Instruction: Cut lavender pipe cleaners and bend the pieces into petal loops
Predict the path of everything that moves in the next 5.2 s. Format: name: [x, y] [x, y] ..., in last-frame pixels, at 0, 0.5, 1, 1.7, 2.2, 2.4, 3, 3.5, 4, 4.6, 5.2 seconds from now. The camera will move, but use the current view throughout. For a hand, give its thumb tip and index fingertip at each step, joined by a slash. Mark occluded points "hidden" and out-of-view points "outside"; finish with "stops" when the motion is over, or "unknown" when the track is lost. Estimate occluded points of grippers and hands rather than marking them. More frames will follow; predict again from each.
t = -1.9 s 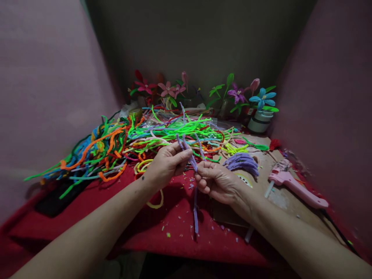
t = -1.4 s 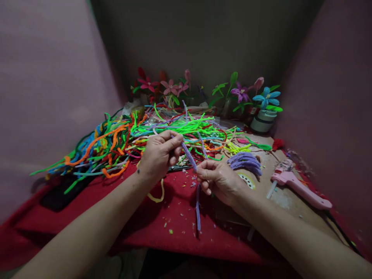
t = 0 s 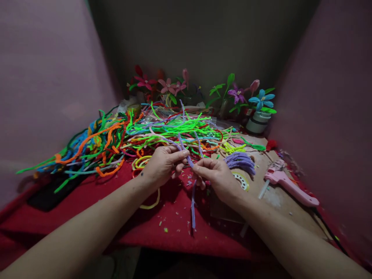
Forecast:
short lavender pipe cleaner piece: [188, 159] [195, 165] [195, 167] [196, 166] [195, 166] [194, 166] [192, 166] [193, 164] [194, 167] [197, 166] [198, 164]
left hand: [191, 152]/[187, 159] [197, 162]/[192, 165] [198, 163]/[191, 166] [200, 179]/[194, 184] [199, 182]/[191, 185] [198, 184]/[189, 187] [195, 161]/[190, 164] [195, 161]/[191, 165] [189, 164]/[193, 168] [200, 162]/[191, 163] [199, 167]/[194, 171]
right hand: [193, 166]/[195, 174] [194, 169]/[197, 171] [195, 170]/[199, 174] [196, 166]/[198, 167] [195, 168]/[197, 169] [193, 169]/[196, 171] [192, 170]/[193, 173] [194, 167]/[195, 171] [194, 171]/[197, 175] [204, 168]/[200, 174] [201, 170]/[201, 179]

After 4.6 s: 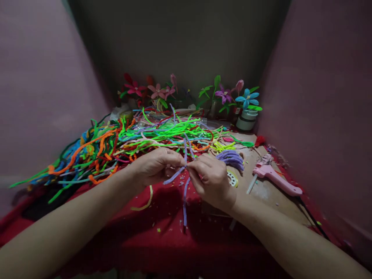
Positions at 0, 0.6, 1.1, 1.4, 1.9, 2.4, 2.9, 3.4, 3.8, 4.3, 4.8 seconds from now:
short lavender pipe cleaner piece: [184, 167] [184, 165] [183, 161] [183, 161] [182, 168] [182, 165] [184, 165] [182, 168] [181, 173] [186, 161] [189, 157]
left hand: [186, 163]/[177, 165] [185, 167]/[181, 172] [181, 161]/[181, 161] [179, 163]/[178, 166] [182, 167]/[179, 172] [183, 160]/[180, 166] [184, 159]/[184, 165] [184, 161]/[181, 168] [185, 163]/[181, 168] [180, 157]/[183, 154] [185, 172]/[190, 174]
right hand: [189, 168]/[186, 175] [187, 170]/[187, 179] [186, 165]/[185, 172] [187, 162]/[184, 167] [181, 172]/[182, 182] [177, 168]/[179, 176] [180, 169]/[178, 176] [178, 171]/[177, 181] [177, 173]/[177, 180] [182, 165]/[185, 169] [186, 164]/[189, 167]

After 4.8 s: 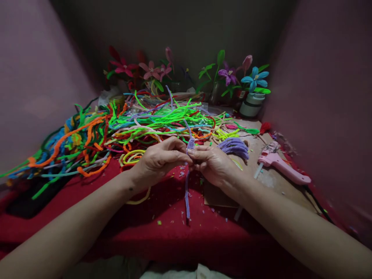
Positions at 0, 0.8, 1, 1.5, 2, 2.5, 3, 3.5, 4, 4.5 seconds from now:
short lavender pipe cleaner piece: [191, 146] [186, 152] [186, 156] [188, 159] [187, 155] [187, 149] [187, 151] [187, 152] [188, 152] [191, 158]
left hand: [186, 162]/[192, 164] [179, 160]/[184, 164] [180, 162]/[183, 163] [180, 166]/[183, 168] [182, 167]/[190, 160] [185, 157]/[182, 154] [189, 161]/[183, 163] [190, 167]/[189, 151] [189, 167]/[187, 160] [189, 161]/[184, 168]
right hand: [187, 154]/[191, 156] [187, 163]/[189, 165] [186, 165]/[185, 165] [186, 167]/[185, 171] [185, 165]/[186, 167] [185, 155]/[188, 156] [186, 160]/[186, 162] [185, 153]/[190, 160] [186, 154]/[188, 156] [189, 145]/[192, 154]

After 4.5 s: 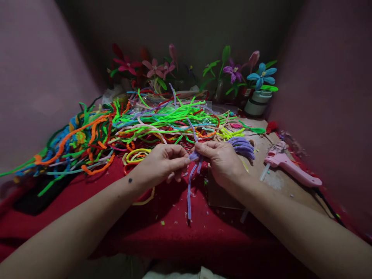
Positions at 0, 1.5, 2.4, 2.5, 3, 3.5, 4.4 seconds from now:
short lavender pipe cleaner piece: [195, 157] [188, 143] stops
left hand: [193, 161]/[188, 168] [188, 157]/[185, 155] [187, 157]/[184, 156] [187, 158]/[184, 156] [190, 158]/[190, 153] [191, 156]/[192, 151] [190, 157]/[187, 154]
right hand: [193, 144]/[196, 153] [191, 151]/[194, 150] [195, 154]/[193, 158] [194, 155]/[193, 160] [192, 152]/[192, 160] [196, 150]/[194, 159] [196, 152]/[196, 160]

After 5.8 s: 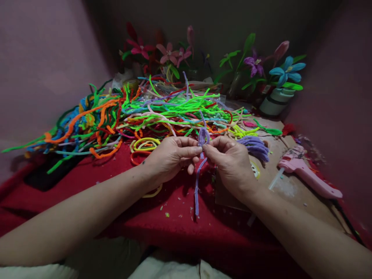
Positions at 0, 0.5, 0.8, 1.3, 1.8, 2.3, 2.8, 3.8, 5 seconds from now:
short lavender pipe cleaner piece: [203, 139] [205, 141] [206, 143] [201, 142] [204, 140] [204, 143] [204, 144] [207, 147] [204, 142]
left hand: [203, 151]/[202, 151] [205, 152]/[199, 157] [203, 150]/[204, 153] [204, 154]/[201, 157] [205, 150]/[201, 153] [201, 154]/[196, 157] [201, 151]/[199, 157] [201, 153]/[201, 156] [202, 148]/[198, 152]
right hand: [204, 145]/[208, 153] [203, 148]/[207, 148] [204, 148]/[208, 149] [203, 153]/[203, 149] [202, 150]/[207, 146] [201, 150]/[204, 156] [204, 148]/[202, 152] [205, 158]/[205, 157] [200, 148]/[205, 156]

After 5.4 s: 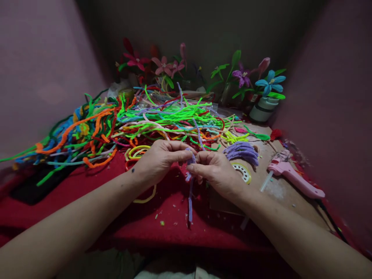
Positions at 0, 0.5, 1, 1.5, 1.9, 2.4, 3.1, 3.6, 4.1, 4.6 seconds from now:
short lavender pipe cleaner piece: [191, 162] [188, 158] [185, 163] [191, 161] [192, 161] [191, 158] [198, 148] [199, 146] [203, 143] [194, 151]
left hand: [194, 154]/[195, 156] [190, 151]/[188, 158] [187, 162]/[184, 164] [194, 154]/[192, 160] [194, 152]/[187, 162] [194, 154]/[184, 165] [195, 157]/[191, 158] [200, 163]/[194, 166] [198, 163]/[194, 160] [194, 153]/[192, 157]
right hand: [187, 167]/[194, 171] [187, 165]/[191, 167] [185, 168]/[188, 169] [188, 164]/[193, 171] [189, 164]/[195, 171] [189, 164]/[194, 171] [195, 155]/[199, 158] [196, 153]/[198, 158] [199, 150]/[205, 158] [194, 160]/[198, 166]

